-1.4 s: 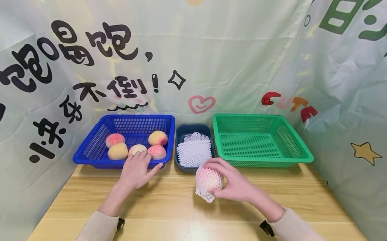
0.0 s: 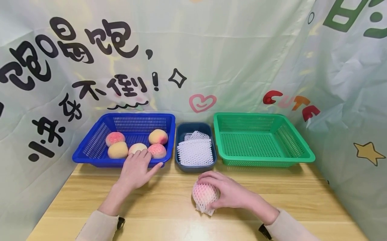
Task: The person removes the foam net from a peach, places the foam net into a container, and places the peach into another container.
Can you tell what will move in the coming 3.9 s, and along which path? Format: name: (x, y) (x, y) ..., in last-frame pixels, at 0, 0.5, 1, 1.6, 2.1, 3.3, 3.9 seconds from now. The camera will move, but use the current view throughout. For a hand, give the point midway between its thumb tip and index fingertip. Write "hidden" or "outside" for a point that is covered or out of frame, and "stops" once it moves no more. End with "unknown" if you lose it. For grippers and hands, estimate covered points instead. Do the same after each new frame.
left hand: (158, 163) (158, 163) (158, 163) (159, 163) (159, 163) (159, 158) (171, 159)
right hand: (206, 198) (207, 198) (210, 182) (237, 159) (247, 158) stops

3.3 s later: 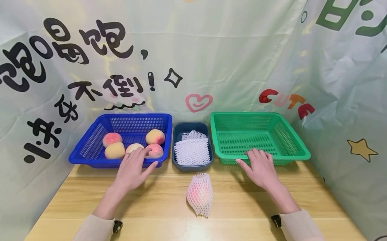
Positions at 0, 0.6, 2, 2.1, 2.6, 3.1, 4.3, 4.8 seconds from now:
pink and yellow peach: (200, 194) (200, 194) (201, 195) (202, 195) (203, 198) (204, 198) (196, 164) (195, 154)
white foam net: (200, 195) (200, 195) (201, 197) (203, 197) (206, 200) (206, 200) (200, 164) (196, 154)
left hand: (156, 157) (168, 158) (211, 185) (212, 188) (213, 200) (211, 200) (205, 166) (201, 158)
right hand: (245, 158) (245, 158) (245, 158) (245, 158) (245, 158) (245, 159) (233, 146) (210, 147)

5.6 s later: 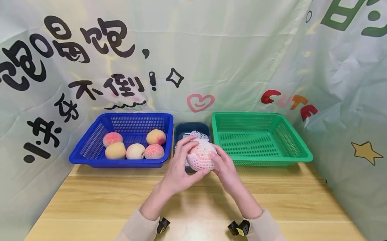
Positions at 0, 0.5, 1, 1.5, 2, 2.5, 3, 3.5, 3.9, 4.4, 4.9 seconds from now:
pink and yellow peach: (201, 156) (199, 161) (200, 161) (200, 159) (198, 162) (197, 162) (195, 161) (193, 158) (191, 157) (188, 155) (184, 152)
white foam net: (201, 156) (200, 161) (200, 161) (202, 161) (200, 164) (201, 163) (202, 161) (202, 160) (204, 159) stops
left hand: (207, 157) (191, 148) (194, 153) (198, 158) (201, 164) (200, 164) (199, 162) (198, 159) (196, 157) (195, 156) (192, 153)
right hand: (211, 149) (208, 154) (208, 154) (209, 153) (205, 156) (206, 155) (208, 155) (208, 154) (209, 155) stops

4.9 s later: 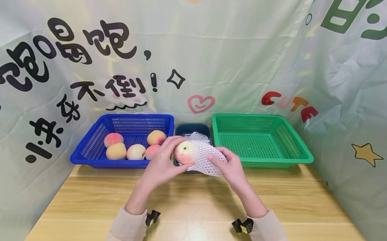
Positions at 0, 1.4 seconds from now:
pink and yellow peach: (185, 153) (132, 132)
white foam net: (207, 159) (193, 134)
left hand: (193, 154) (133, 129)
right hand: (212, 155) (205, 131)

